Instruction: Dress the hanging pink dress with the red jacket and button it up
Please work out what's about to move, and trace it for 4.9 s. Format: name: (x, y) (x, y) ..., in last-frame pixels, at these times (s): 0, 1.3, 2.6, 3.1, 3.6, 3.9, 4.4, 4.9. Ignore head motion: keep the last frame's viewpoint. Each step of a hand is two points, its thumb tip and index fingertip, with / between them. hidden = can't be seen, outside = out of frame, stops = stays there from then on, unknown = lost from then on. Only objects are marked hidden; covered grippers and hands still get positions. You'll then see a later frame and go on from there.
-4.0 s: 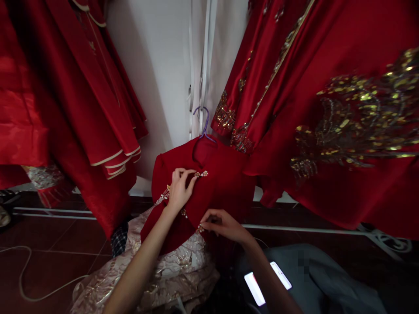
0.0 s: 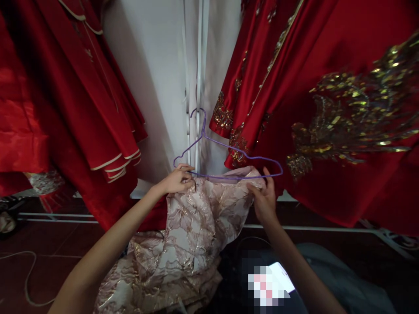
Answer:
red jacket with jeweled clasps: (156, 218) (156, 218) (156, 218) (152, 213) (151, 213) (150, 213) (146, 201) (161, 201)
left hand: (192, 184)/(189, 188) (189, 192)/(189, 198) (162, 167)/(164, 164) (173, 176)/(172, 176) unknown
right hand: (251, 183)/(265, 168) (242, 158)/(243, 150) (244, 155)/(241, 152) (241, 157)/(237, 155) (241, 157)/(237, 155) (241, 156)/(237, 154) (239, 167)/(232, 161) (220, 157)/(226, 167)

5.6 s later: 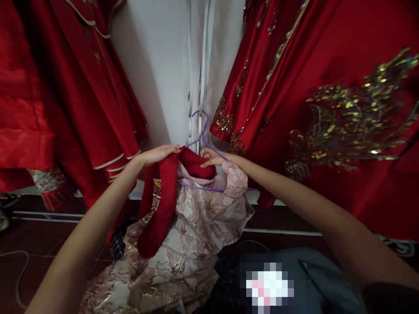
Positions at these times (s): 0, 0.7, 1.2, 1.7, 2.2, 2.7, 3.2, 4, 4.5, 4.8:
red jacket with jeweled clasps: (168, 192) (189, 164) (198, 167) (196, 168) (199, 189) (197, 195) (197, 197) (199, 197) (198, 194) (196, 195)
left hand: (181, 152)/(180, 155) (180, 155)/(177, 160) (184, 158)/(180, 162) (182, 168)/(179, 164) (194, 189)/(197, 183) (193, 189)/(191, 186) (197, 189)/(198, 186) (199, 197)/(204, 184) (179, 224)/(171, 229) (204, 230)/(203, 223)
right hand: (201, 167)/(201, 160) (264, 163)/(257, 155) (238, 162)/(238, 165) (203, 183)/(205, 180) (200, 180)/(200, 180) (200, 190)/(201, 184) (202, 185)/(199, 179) (202, 191)/(204, 172) (201, 208)/(202, 201) (225, 201)/(228, 200)

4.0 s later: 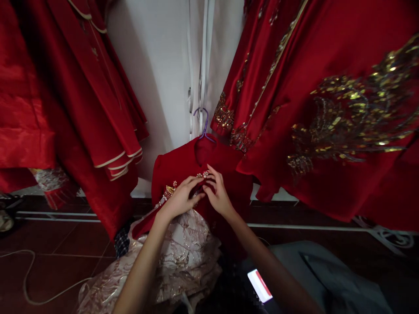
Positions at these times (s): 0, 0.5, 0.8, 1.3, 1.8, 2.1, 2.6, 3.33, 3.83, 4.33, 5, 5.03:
left hand: (203, 194)/(207, 181) (183, 220)/(175, 225) (208, 226)/(206, 219) (199, 217)/(202, 216) (178, 195)/(175, 188) (178, 192)/(176, 186) (178, 193)/(176, 190) (188, 218)/(190, 212) (187, 217)/(186, 213) (187, 221)/(186, 215) stops
right hand: (204, 188)/(207, 169) (204, 205)/(205, 198) (228, 197)/(231, 196) (193, 196)/(190, 191) (184, 193)/(181, 186) (182, 190)/(177, 185) (183, 190)/(177, 184) (198, 219)/(202, 216) (194, 211)/(198, 205) (194, 220)/(193, 216) stops

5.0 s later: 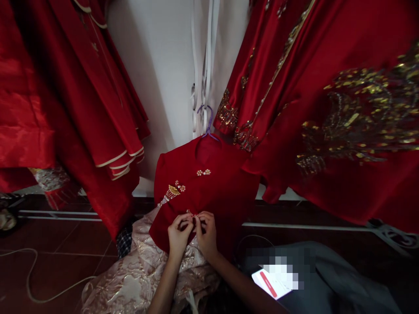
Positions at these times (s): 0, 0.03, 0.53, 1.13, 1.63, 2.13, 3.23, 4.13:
left hand: (193, 222)/(191, 217) (193, 222)/(192, 217) (193, 222)/(192, 217) (190, 220)/(190, 216) (193, 221)/(191, 217) (194, 222)/(192, 220) (183, 188)/(182, 185) (208, 175)/(208, 173)

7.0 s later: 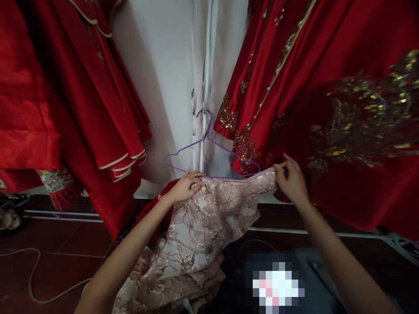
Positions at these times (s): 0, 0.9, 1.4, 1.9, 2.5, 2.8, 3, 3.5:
left hand: (203, 186)/(205, 188) (186, 172)/(188, 174) (165, 172)/(164, 171) (162, 173)/(162, 172) (162, 173)/(162, 171) (161, 173)/(161, 172) (161, 174)/(161, 172) (164, 170)/(164, 170)
right hand: (276, 168)/(275, 170) (245, 154)/(243, 155) (246, 152)/(245, 154) stops

